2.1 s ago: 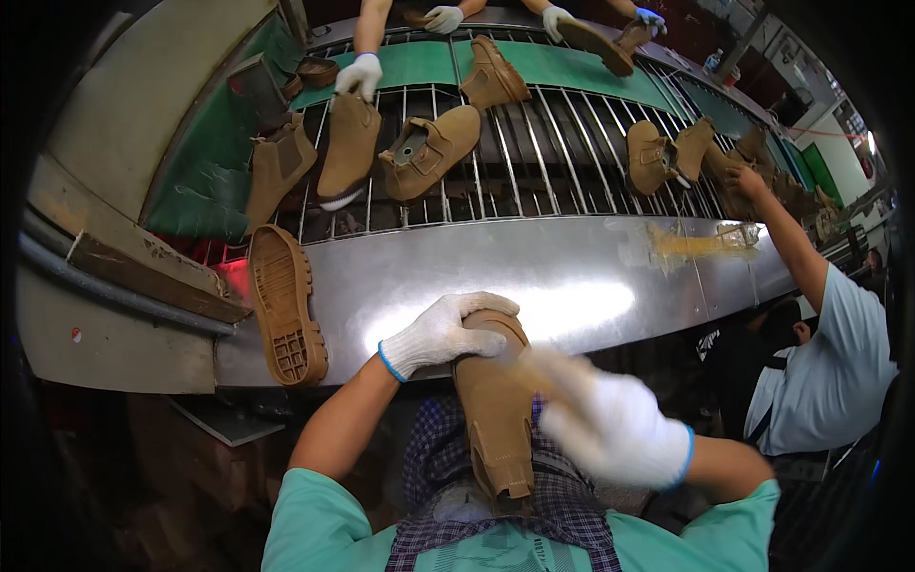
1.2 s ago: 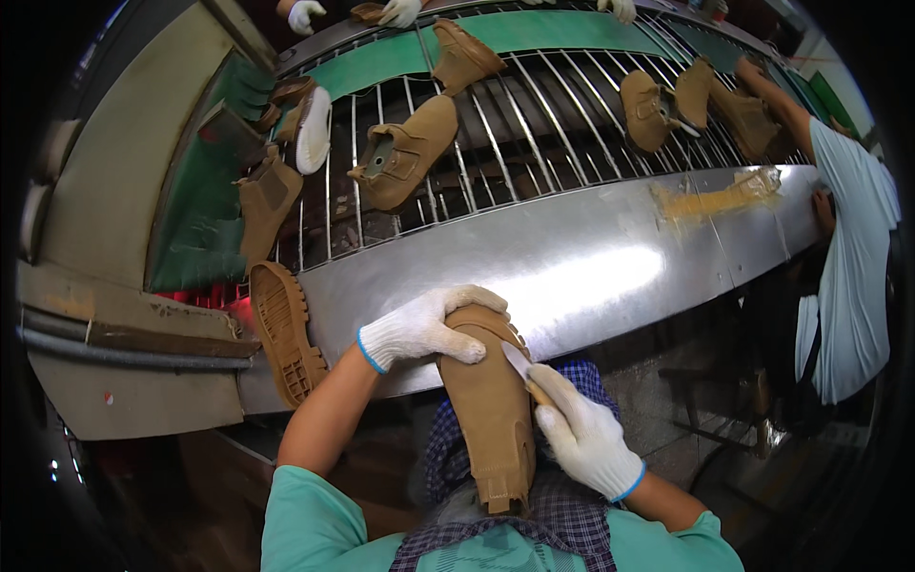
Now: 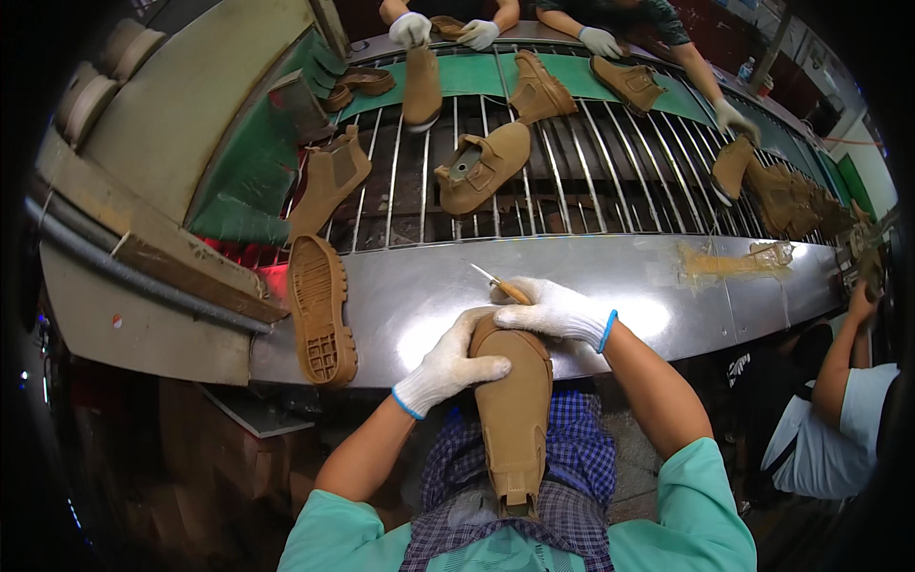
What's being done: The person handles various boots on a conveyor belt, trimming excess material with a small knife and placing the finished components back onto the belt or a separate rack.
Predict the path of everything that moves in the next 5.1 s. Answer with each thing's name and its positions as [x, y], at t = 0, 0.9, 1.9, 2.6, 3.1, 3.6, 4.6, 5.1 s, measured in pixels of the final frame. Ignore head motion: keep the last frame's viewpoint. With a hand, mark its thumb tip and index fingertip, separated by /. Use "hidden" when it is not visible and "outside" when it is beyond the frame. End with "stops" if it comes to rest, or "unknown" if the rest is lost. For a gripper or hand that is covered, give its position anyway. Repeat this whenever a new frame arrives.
small wooden-handled knife: [506, 289] [590, 311] [617, 305] hidden hidden hidden hidden [588, 279]
tan ankle boot with lug sole: [513, 405] [551, 446] [454, 371] [550, 353] [593, 331] [614, 303] [486, 254] [408, 287]
left hand: [509, 366]/[495, 312] [442, 404]/[467, 381] [431, 438]/[374, 332] [517, 421]/[485, 328] [559, 396]/[521, 312] [566, 356]/[539, 284] [500, 251]/[440, 179] [388, 279]/[339, 244]
right hand: [492, 318]/[496, 296] [619, 374]/[618, 319] [627, 272]/[564, 233] [685, 347]/[637, 246] [665, 352]/[639, 257] [647, 287]/[624, 259] [513, 200]/[520, 175] [602, 303]/[594, 276]

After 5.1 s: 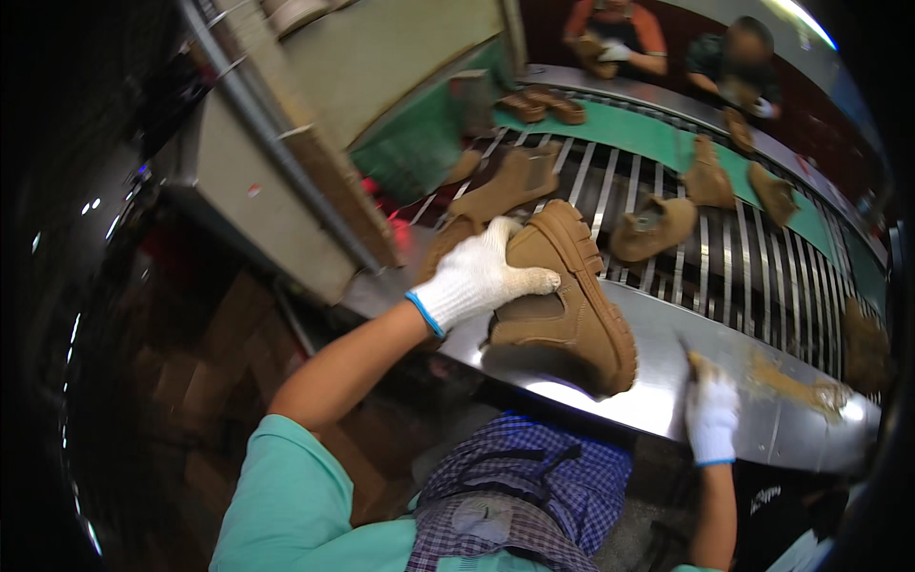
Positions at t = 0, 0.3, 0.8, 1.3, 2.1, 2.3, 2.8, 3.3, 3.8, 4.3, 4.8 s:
small wooden-handled knife: [695, 360] [670, 359] [522, 396] [520, 358] [573, 377] [574, 358] [581, 340] [587, 365] [586, 358] [672, 347] [709, 349]
tan ankle boot with lug sole: [562, 300] [534, 356] [529, 371] [537, 351] [540, 349] [545, 348] [533, 345] [547, 341] [540, 345] [519, 345] [525, 278]
left hand: [554, 285]/[511, 236] [497, 365]/[463, 335] [485, 388]/[483, 329] [502, 361]/[503, 322] [504, 360]/[510, 317] [525, 355]/[531, 303] [514, 327]/[524, 303] [564, 354]/[576, 284] [569, 353]/[581, 299] [448, 371]/[421, 324] [507, 314]/[476, 256]
right hand: [697, 386]/[701, 359] [665, 375]/[668, 342] [533, 429]/[539, 385] [532, 386]/[539, 354] [574, 408]/[590, 367] [574, 376]/[587, 344] [582, 372]/[593, 332] [585, 396]/[596, 358] [591, 390]/[599, 352] [663, 379]/[676, 333] [584, 352]/[612, 287]

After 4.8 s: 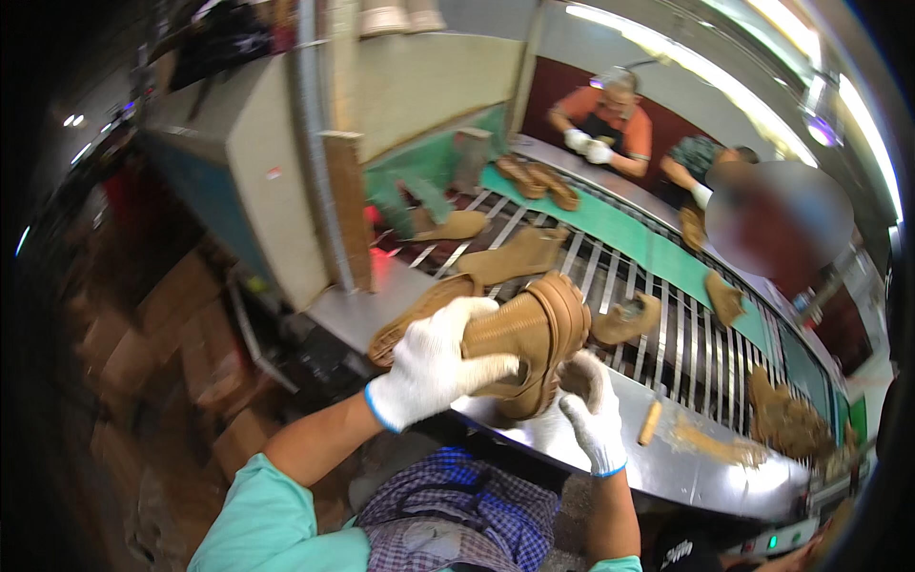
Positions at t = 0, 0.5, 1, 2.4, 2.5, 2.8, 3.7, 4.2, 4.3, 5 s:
tan ankle boot with lug sole: [529, 340] [583, 472] [554, 484] [506, 482] [505, 483] [499, 486] [504, 480] [694, 306] stops
tan suede boot upper: [626, 319] [626, 319] [626, 319] [626, 319] [626, 319] [626, 319] [626, 319] [626, 319] [626, 319] [613, 351]
left hand: [509, 368]/[485, 313] [546, 511]/[595, 469] [548, 538]/[572, 527] [472, 553]/[498, 545] [472, 555]/[499, 546] [460, 550]/[489, 545] [476, 539]/[507, 541] [474, 409]/[481, 372] [470, 395]/[473, 367] [478, 388]/[479, 377]
right hand: [561, 407]/[582, 357] [629, 500]/[642, 447] [598, 528]/[616, 502] [520, 520]/[532, 523] [521, 519]/[532, 521] [565, 458]/[555, 448] [538, 500]/[525, 477] [732, 370]/[719, 367] [668, 342]/[671, 349] [643, 307]/[626, 318]

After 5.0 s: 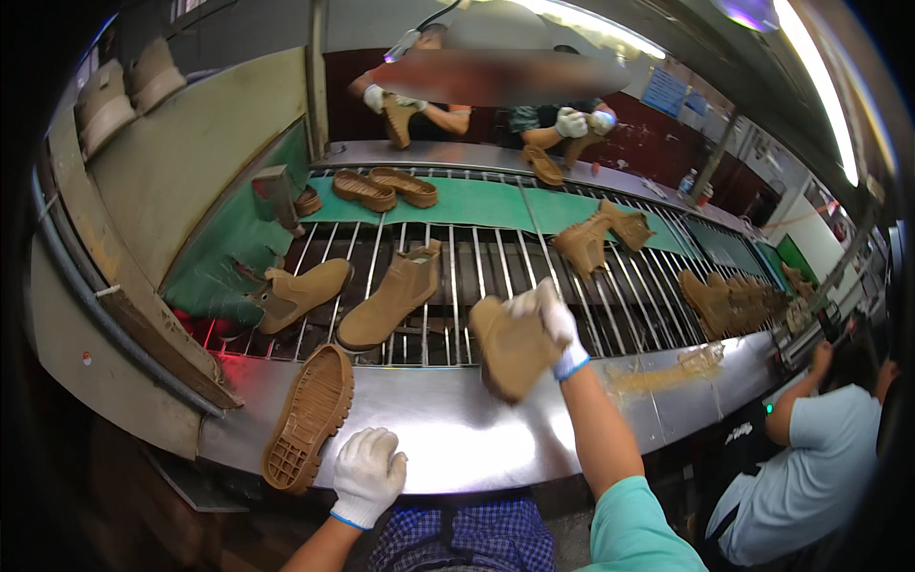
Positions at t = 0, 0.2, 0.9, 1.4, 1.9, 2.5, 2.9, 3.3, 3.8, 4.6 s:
small wooden-handled knife: [579, 395] [579, 395] [579, 395] [579, 395] [579, 395] [579, 395] [579, 395] [579, 395] [579, 395] [587, 434]
tan suede boot upper: [515, 343] [509, 467] [502, 516] [551, 552] outside outside outside outside [522, 533] [475, 520]
brown rubber lug sole: [309, 416] [309, 416] [346, 500] [469, 545] [481, 535] [485, 550] [484, 553] [488, 557] [502, 484] [465, 453]
left hand: [395, 456]/[389, 444] [369, 418]/[362, 395] [338, 471]/[339, 427] [488, 532]/[499, 499] [475, 488]/[502, 483] [510, 514]/[527, 496] [516, 521]/[530, 505] [525, 524]/[539, 510] [527, 456]/[548, 445] [481, 432]/[494, 441]
right hand: [528, 289]/[514, 308] [500, 499]/[506, 496] [526, 502]/[497, 505] [575, 533]/[537, 531] outside outside outside outside [546, 517]/[523, 524] [583, 431]/[575, 420]

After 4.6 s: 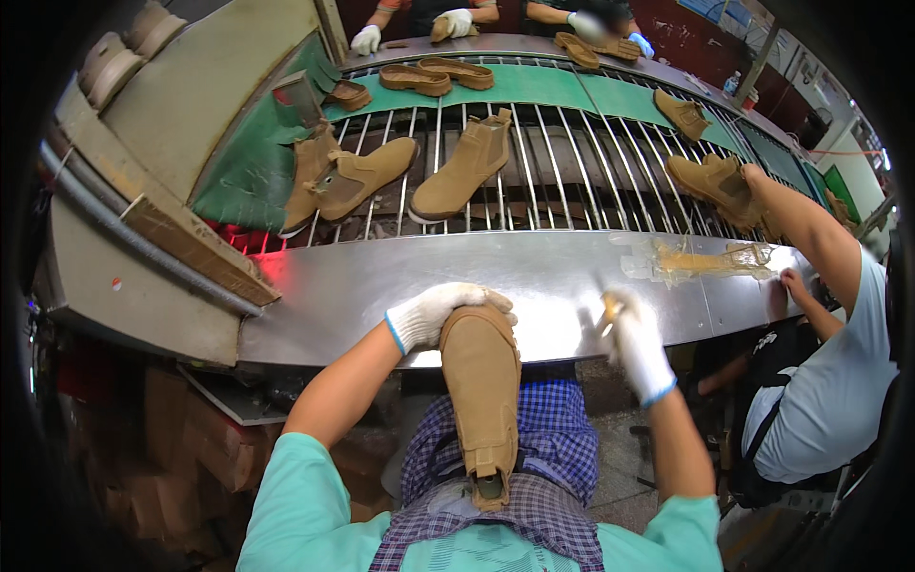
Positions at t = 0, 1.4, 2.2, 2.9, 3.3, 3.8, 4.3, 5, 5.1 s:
small wooden-handled knife: [610, 309] [465, 263] [520, 372] [499, 357] [512, 332] [596, 285] stops
tan suede boot upper: [482, 398] [486, 383] [471, 417] [473, 432] [468, 438] [447, 412] [358, 355] [383, 340] [382, 344]
brown rubber lug sole: [472, 317] [455, 326] [422, 393] [422, 412] [411, 431] [401, 392] [369, 292] [495, 266] [494, 262]
left hand: [489, 294]/[509, 309] [490, 315]/[504, 294] [485, 301]/[500, 301] [513, 323]/[506, 326] [499, 327]/[486, 316] [333, 365]/[344, 352] [354, 359]/[320, 297] [367, 382]/[325, 304] [370, 393]/[325, 310]
right hand: [608, 308]/[602, 297] [451, 295]/[485, 258] [507, 386]/[504, 375] [499, 380]/[524, 367] [519, 376]/[535, 355] [425, 306]/[425, 297] [485, 295]/[471, 261] [564, 235]/[505, 204] [565, 233]/[502, 198]

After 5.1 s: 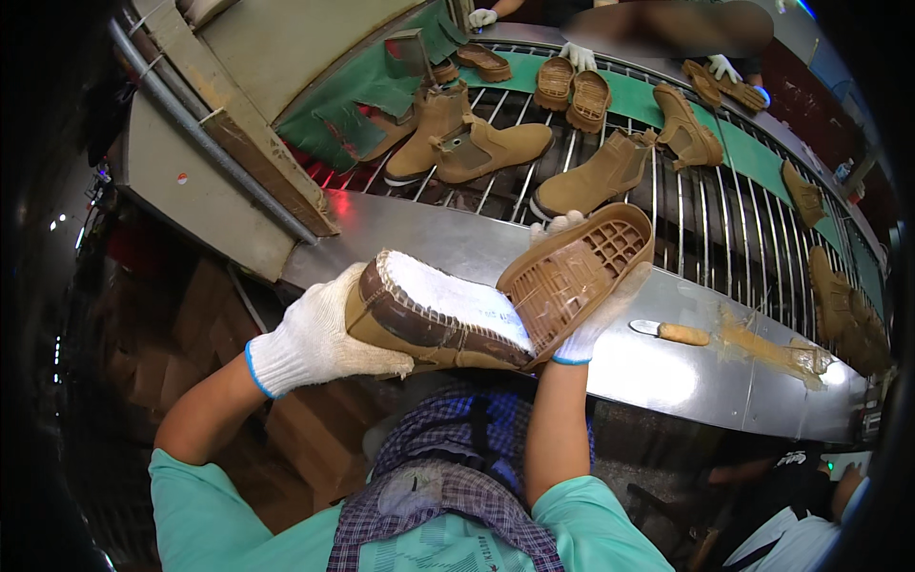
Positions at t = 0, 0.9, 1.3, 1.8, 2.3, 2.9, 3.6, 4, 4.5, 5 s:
tan suede boot upper: [436, 322] [542, 322] [591, 316] [648, 375] [552, 456] [510, 446] [501, 436] [510, 446] [511, 445] [497, 432]
brown rubber lug sole: [575, 277] [634, 305] [644, 308] [676, 373] [598, 441] [553, 454] [544, 449] [552, 452] [556, 452] [543, 438]
left hand: [406, 366]/[391, 269] [513, 389]/[512, 277] [552, 374]/[546, 283] [603, 390]/[619, 313] [512, 491]/[552, 472] [462, 508]/[488, 506] [450, 510]/[483, 509] [463, 513]/[493, 511] [465, 509]/[496, 506] [441, 494]/[469, 494]
right hand: [654, 273]/[603, 214] [713, 330]/[676, 244] [657, 350]/[653, 250] [673, 368]/[683, 339] [579, 531]/[617, 516] [553, 518]/[572, 507] [510, 504]/[526, 520] [532, 522]/[547, 509] [504, 535]/[563, 493] [496, 484]/[527, 486]

